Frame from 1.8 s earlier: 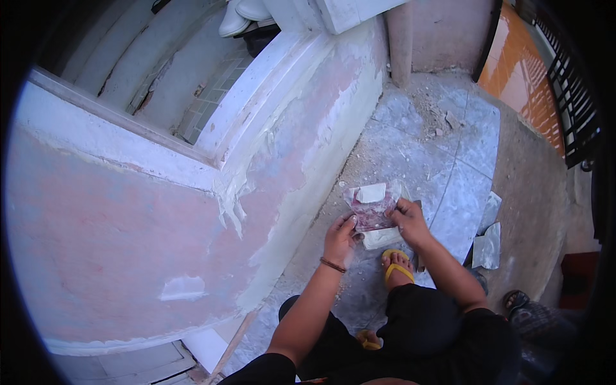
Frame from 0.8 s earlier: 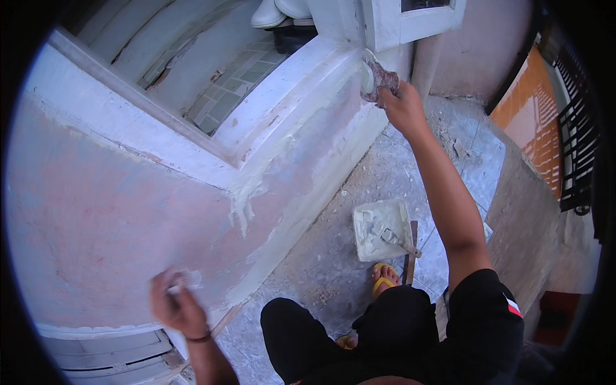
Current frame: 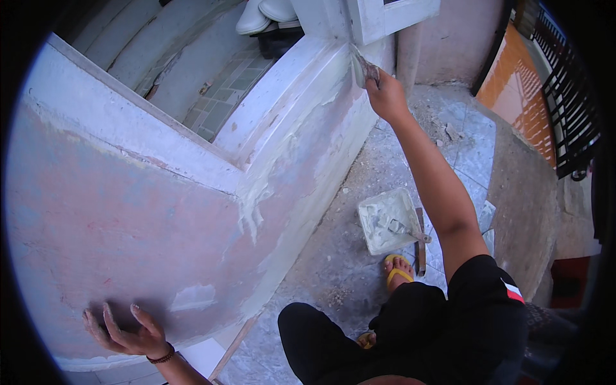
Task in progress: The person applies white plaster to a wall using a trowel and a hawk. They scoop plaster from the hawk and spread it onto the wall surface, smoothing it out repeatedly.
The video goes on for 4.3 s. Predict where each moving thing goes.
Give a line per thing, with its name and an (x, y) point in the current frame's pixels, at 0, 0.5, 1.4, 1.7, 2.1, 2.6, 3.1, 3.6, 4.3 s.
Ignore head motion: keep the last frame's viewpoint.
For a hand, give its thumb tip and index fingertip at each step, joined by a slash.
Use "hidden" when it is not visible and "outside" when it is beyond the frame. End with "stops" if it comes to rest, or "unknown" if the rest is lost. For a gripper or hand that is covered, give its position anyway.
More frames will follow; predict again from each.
red plastic plaster spreader: (365, 70) (322, 114) (307, 165) (363, 69) (278, 170) (306, 124) (358, 87) (369, 84) (287, 208)
left hand: (121, 305)/(99, 303) (123, 303)/(100, 301) (124, 302)/(101, 303) (129, 302)/(105, 300) (132, 302)/(107, 297) (130, 303)/(105, 298) (133, 303)/(108, 299) (133, 303)/(109, 298) (138, 301)/(113, 299)
right hand: (368, 77)/(366, 68) (332, 132)/(327, 112) (323, 176)/(317, 152) (369, 80)/(363, 68) (303, 196)/(286, 173) (312, 150)/(296, 134) (364, 102)/(360, 92) (374, 89)/(366, 80) (302, 220)/(287, 199)

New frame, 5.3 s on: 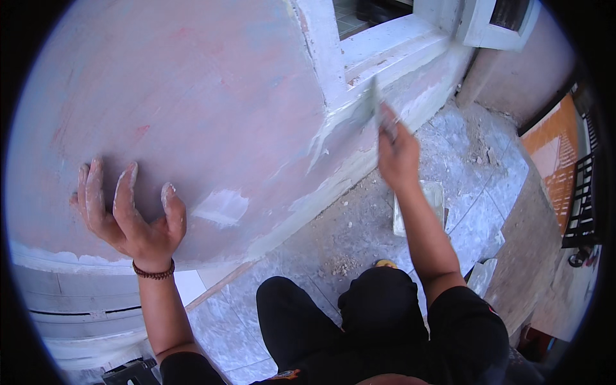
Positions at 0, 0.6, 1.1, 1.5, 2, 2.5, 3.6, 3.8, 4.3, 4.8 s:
red plastic plaster spreader: (377, 104) (384, 127) (381, 187) (456, 105) (430, 57) (452, 59) (405, 85) (364, 131) (370, 100) (471, 182)
left hand: (160, 181)/(132, 163) (160, 182)/(132, 164) (154, 185)/(126, 163) (177, 149)/(143, 123) (201, 113)/(160, 68) (204, 118)/(167, 73) (221, 112)/(186, 65) (227, 107)/(196, 59) (231, 109)/(212, 64) (241, 117)/(228, 77)
right hand: (382, 133)/(383, 108) (385, 144)/(385, 127) (391, 191)/(382, 181) (459, 121)/(459, 103) (424, 80)/(431, 62) (450, 74)/(453, 52) (405, 110)/(407, 83) (387, 153)/(380, 130) (380, 133)/(378, 107) (484, 185)/(476, 181)

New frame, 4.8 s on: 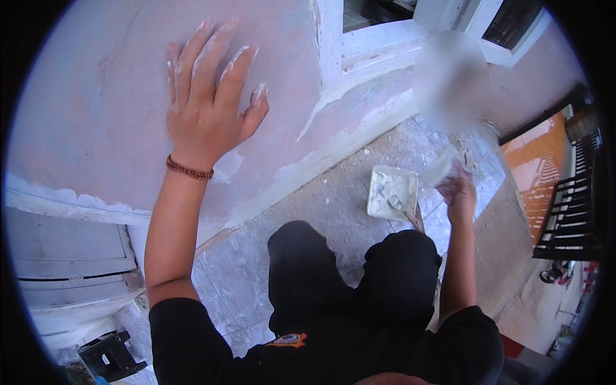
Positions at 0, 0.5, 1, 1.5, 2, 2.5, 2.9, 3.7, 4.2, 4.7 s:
red plastic plaster spreader: (444, 173) (501, 241) (482, 241) (432, 238) (421, 211) (381, 194) (390, 199) (401, 207) (407, 209) (392, 207)
square white plaster tray: (393, 193) (393, 193) (393, 193) (399, 198) (421, 197) (423, 202) stops
wooden-handled putty knife: (404, 210) (404, 210) (404, 210) (404, 210) (404, 210) (429, 214) (424, 216) (432, 215) (431, 228) (437, 225)
left hand: (254, 81)/(253, 48) (248, 98)/(243, 71) (356, 182)/(352, 179) (377, 200)/(377, 199) (399, 218)/(398, 219) (373, 199)/(372, 198) (380, 202)/(380, 202) (391, 197)/(394, 197) (398, 195)/(405, 197) (383, 193)/(382, 198)
right hand: (455, 177)/(448, 173) (511, 247)/(509, 237) (492, 247)/(489, 239) (444, 240)/(439, 234) (432, 215)/(427, 207) (429, 220)/(433, 216) (428, 228)/(432, 225) (431, 231)/(435, 223) (432, 235)/(434, 226) (431, 235)/(435, 233)

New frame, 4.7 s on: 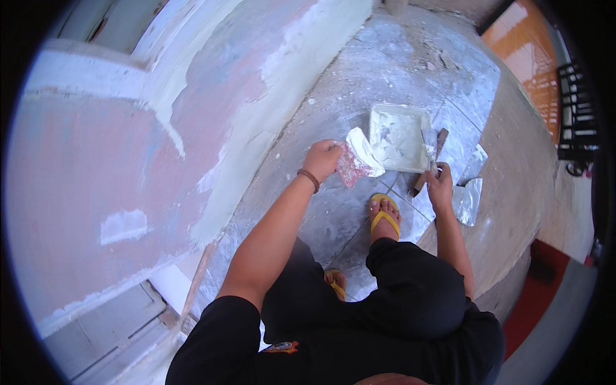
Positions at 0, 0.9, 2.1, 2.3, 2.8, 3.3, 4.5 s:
red plastic plaster spreader: (358, 159) (302, 149) (319, 141) (323, 135) (253, 151) (234, 185) (261, 271)
wooden-handled putty knife: (431, 157) (406, 153) (416, 164) stops
wide metal scraper sheet: (467, 202) (467, 202) (478, 195) (500, 199) (297, 221) (309, 192) (265, 200)
left hand: (340, 147)/(342, 152) (279, 145)/(288, 139) (300, 136)/(308, 133) (297, 131)/(304, 126) (223, 160)/(227, 149) (208, 194)/(213, 184) (250, 262)/(251, 260)
right hand: (429, 171)/(433, 166) (429, 155)/(430, 158) (466, 212)/(474, 205) (499, 209)/(502, 208) (320, 220)/(318, 215) (307, 178)/(306, 169) (274, 201)/(278, 191)

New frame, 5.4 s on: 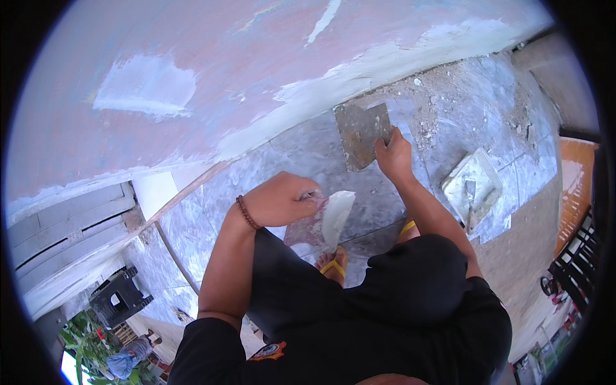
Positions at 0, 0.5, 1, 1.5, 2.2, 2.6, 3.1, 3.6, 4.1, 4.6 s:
red plastic plaster spreader: (322, 221) (328, 217) (332, 213) (339, 208) (340, 204) (347, 199) (346, 197) (344, 194) (346, 189) (347, 182)
wide metal scraper sheet: (363, 135) (413, 121) (398, 120) (401, 117) (489, 96) (416, 110) (465, 91) (520, 98) (527, 103) (407, 152)
left hand: (311, 204)/(316, 201) (325, 200)/(323, 198) (327, 194)/(328, 194) (337, 191)/(333, 190) (332, 187)/(333, 186) (342, 181)/(340, 184) (340, 179)/(337, 182) (335, 174)/(334, 177) (335, 170)/(338, 174) (331, 161)/(336, 165)
right hand: (380, 140)/(387, 135) (420, 130)/(428, 126) (415, 128)/(422, 124) (420, 126)/(427, 122) (496, 100)/(502, 96) (434, 118)/(437, 109) (483, 97)/(490, 90) (530, 107)/(534, 108) (534, 115)/(537, 113) (424, 164)/(425, 156)

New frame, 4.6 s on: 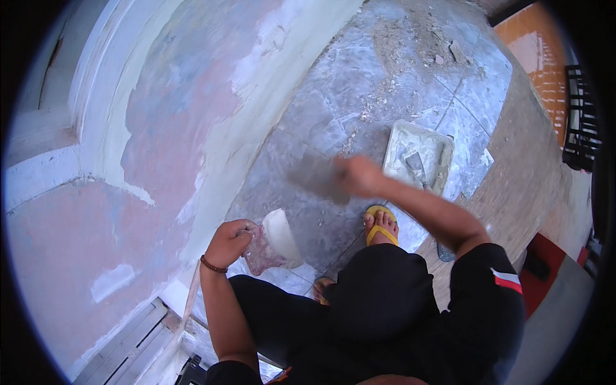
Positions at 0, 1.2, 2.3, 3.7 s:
wide metal scraper sheet: (320, 177) (367, 74) (349, 62) (382, 28)
right hand: (342, 178)/(341, 167) (391, 68)/(392, 58) (374, 51)/(373, 38) (403, 24)/(407, 17)

